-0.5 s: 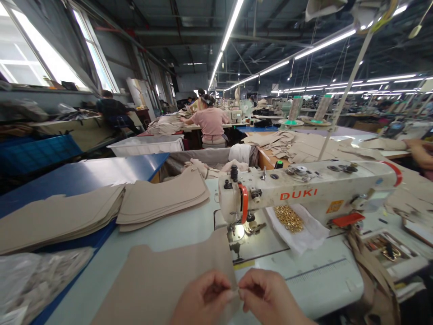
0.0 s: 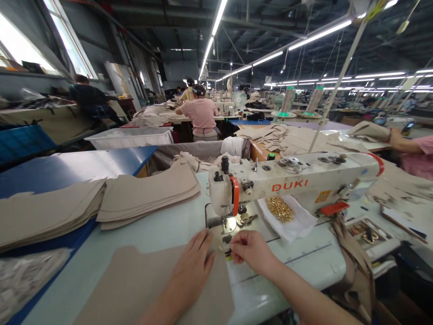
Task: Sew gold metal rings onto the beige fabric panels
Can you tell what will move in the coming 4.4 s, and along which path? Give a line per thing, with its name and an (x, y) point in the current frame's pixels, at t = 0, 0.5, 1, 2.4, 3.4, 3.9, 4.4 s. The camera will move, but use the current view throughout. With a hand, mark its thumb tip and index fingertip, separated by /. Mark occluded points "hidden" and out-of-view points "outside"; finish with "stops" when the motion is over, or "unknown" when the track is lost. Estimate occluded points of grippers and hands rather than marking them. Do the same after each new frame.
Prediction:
gold metal ring: (230, 246) (221, 239) (220, 238) hidden hidden hidden hidden
small beige fabric tab: (225, 247) (217, 238) (218, 235) hidden hidden hidden hidden
left hand: (212, 253)/(214, 237) (214, 248)/(217, 242) (217, 240)/(221, 248) (220, 241)/(222, 246) (221, 242)/(223, 248) (220, 241)/(223, 246) (218, 243)/(224, 244)
right hand: (232, 250)/(231, 252) (223, 244)/(222, 247) (223, 242)/(221, 245) (222, 270)/(220, 268) (222, 269)/(220, 267) (222, 261)/(220, 255) (223, 256)/(221, 253)

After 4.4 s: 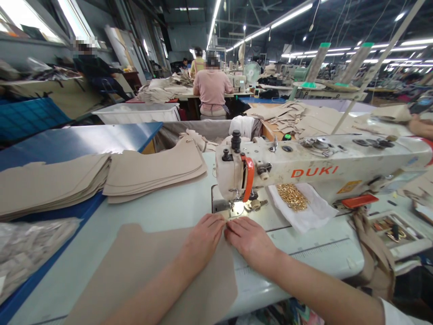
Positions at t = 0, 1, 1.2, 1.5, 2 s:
beige fabric panel: (157, 271) (174, 247) stops
left hand: (223, 225)/(230, 226) (232, 208)/(235, 211) stops
right hand: (228, 238)/(226, 235) (234, 219)/(233, 220) stops

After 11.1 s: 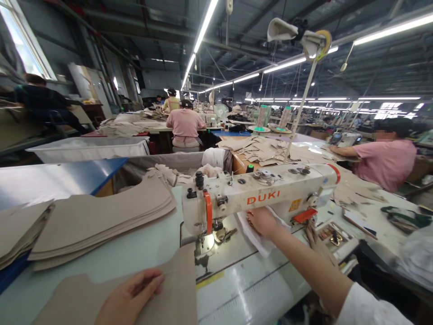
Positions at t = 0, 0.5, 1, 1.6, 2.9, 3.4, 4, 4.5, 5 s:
beige fabric panel: (125, 298) outside stops
gold metal ring: hidden (214, 280) (205, 300) (197, 316) (188, 318) (189, 316) (193, 316) stops
small beige fabric tab: hidden (203, 281) (196, 294) (190, 318) outside (185, 318) (188, 320) stops
left hand: (162, 278)/(162, 278) (199, 284)/(199, 289) (197, 300)/(192, 308) (190, 317)/(184, 323) (189, 322)/outside (187, 317)/(179, 324) (192, 318)/(183, 318) outside (188, 322)/outside
right hand: (246, 214)/(245, 216) (215, 281)/(209, 281) (206, 301)/(200, 295) (196, 315)/(201, 309) (184, 320)/(189, 319) (192, 318)/outside (199, 319)/outside (196, 321)/outside (200, 320)/outside

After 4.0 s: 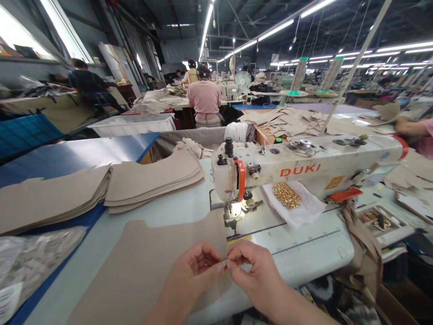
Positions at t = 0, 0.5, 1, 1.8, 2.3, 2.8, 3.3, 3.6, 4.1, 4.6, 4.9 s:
beige fabric panel: (154, 265) (154, 265) (154, 265) (157, 266) (158, 282) (159, 282) (161, 278) stops
gold metal ring: (226, 263) (228, 262) (228, 264) (234, 252) (225, 224) (225, 223) (226, 222) hidden hidden hidden hidden
small beige fabric tab: (223, 265) (224, 265) (225, 264) (229, 253) (220, 225) (221, 223) (223, 222) hidden hidden hidden hidden
left hand: (226, 264)/(218, 263) (221, 269)/(221, 269) (223, 266)/(225, 273) (212, 233)/(218, 223) (213, 242)/(217, 225) (221, 227)/(223, 232) stops
right hand: (232, 266)/(229, 272) (229, 267)/(228, 270) (232, 266)/(229, 272) (238, 252)/(236, 261) (224, 227)/(226, 231) (226, 226)/(227, 231) (232, 225)/(229, 230) (235, 242)/(230, 237) (231, 237)/(227, 233) (232, 254)/(231, 250) (227, 250)/(225, 248)

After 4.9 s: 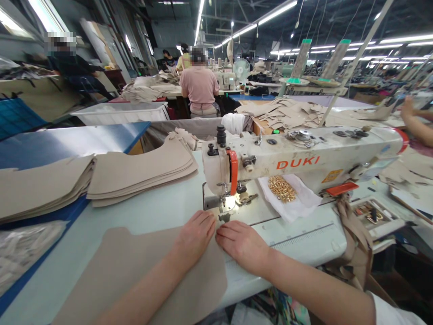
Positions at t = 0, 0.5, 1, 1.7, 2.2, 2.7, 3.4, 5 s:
beige fabric panel: (145, 273) (146, 271) (147, 272) (151, 268) (165, 246) (164, 245) (166, 242) (163, 241)
right hand: (219, 244)/(217, 243) (218, 245)/(216, 243) (219, 239)/(216, 236) (221, 233)/(218, 229) (227, 220)/(224, 216) (226, 217)/(224, 215) (226, 217)/(224, 215) (224, 219)/(225, 218)

